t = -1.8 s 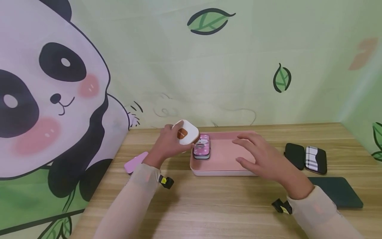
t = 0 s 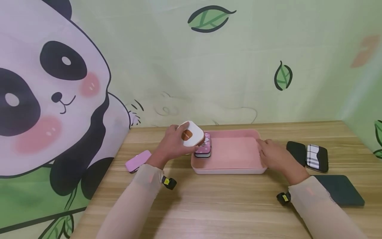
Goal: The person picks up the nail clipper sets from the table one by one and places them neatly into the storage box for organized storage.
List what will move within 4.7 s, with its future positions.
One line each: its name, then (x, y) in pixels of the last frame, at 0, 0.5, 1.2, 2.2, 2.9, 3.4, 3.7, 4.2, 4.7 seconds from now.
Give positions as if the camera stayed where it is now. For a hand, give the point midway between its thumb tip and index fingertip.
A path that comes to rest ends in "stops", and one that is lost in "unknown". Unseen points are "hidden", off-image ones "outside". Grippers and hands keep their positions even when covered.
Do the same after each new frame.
white square case with brown label: (190, 134) (191, 135) (203, 136) (219, 140) (228, 147) (231, 146) (230, 148) (230, 146) (228, 145)
left hand: (191, 134) (192, 135) (202, 135) (217, 141) (226, 147) (229, 146) (228, 147) (228, 147) (225, 146)

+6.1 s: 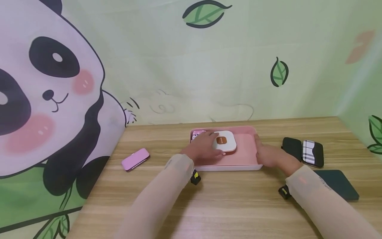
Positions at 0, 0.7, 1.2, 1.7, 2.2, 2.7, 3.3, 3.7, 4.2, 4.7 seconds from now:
left hand: (217, 141) (217, 134) (214, 130) (210, 130) (210, 132) (207, 132) (206, 135) (208, 136) stops
right hand: (248, 142) (248, 142) (248, 142) (247, 139) (245, 130) (238, 126) (238, 131) (238, 133) stops

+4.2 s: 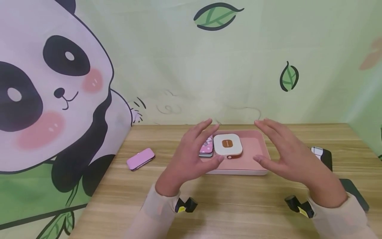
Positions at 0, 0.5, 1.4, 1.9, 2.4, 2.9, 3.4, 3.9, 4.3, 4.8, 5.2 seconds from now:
left hand: (217, 140) (217, 140) (218, 141) (209, 135) (196, 133) (186, 133) (174, 133) (167, 134) (162, 137) (156, 142) (151, 144)
right hand: (248, 139) (249, 138) (248, 140) (246, 141) (243, 143) (239, 146) (236, 149) (233, 152) stops

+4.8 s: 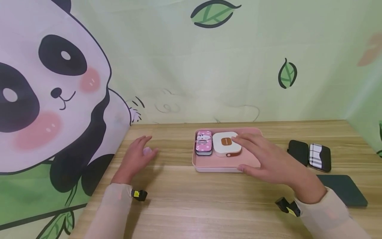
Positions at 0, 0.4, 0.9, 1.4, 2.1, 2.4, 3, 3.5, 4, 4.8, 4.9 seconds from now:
plain pink slim case: (144, 153) (144, 153) (144, 155) (144, 156) (145, 157) (146, 158) (151, 155) (154, 152) (156, 150) stops
left hand: (155, 141) (150, 144) (148, 149) (147, 152) (147, 153) (149, 153) (151, 149) (152, 146) (153, 145) stops
right hand: (229, 151) (230, 152) (230, 153) (230, 152) (232, 151) (232, 152) (235, 147) (236, 146) (238, 144) (243, 140) (244, 140)

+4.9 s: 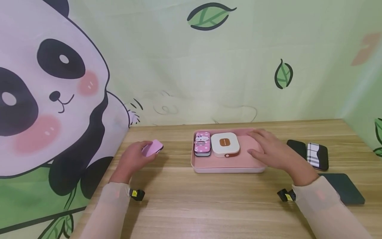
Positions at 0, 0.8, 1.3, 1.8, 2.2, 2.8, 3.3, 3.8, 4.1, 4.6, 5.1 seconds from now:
plain pink slim case: (152, 149) (155, 149) (156, 150) (156, 150) (157, 150) (158, 149) (165, 149) (177, 149) (185, 148) (197, 148) (207, 150)
right hand: (241, 140) (248, 140) (251, 146) (250, 147) (250, 150) stops

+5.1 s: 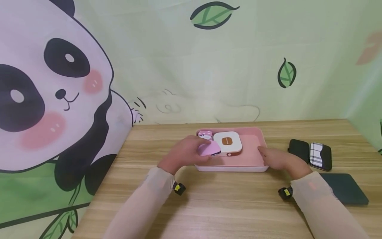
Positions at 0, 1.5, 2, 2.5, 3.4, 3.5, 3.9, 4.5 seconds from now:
plain pink slim case: (209, 149) (217, 159) stops
left hand: (207, 148) (216, 158) (216, 158) (215, 158) stops

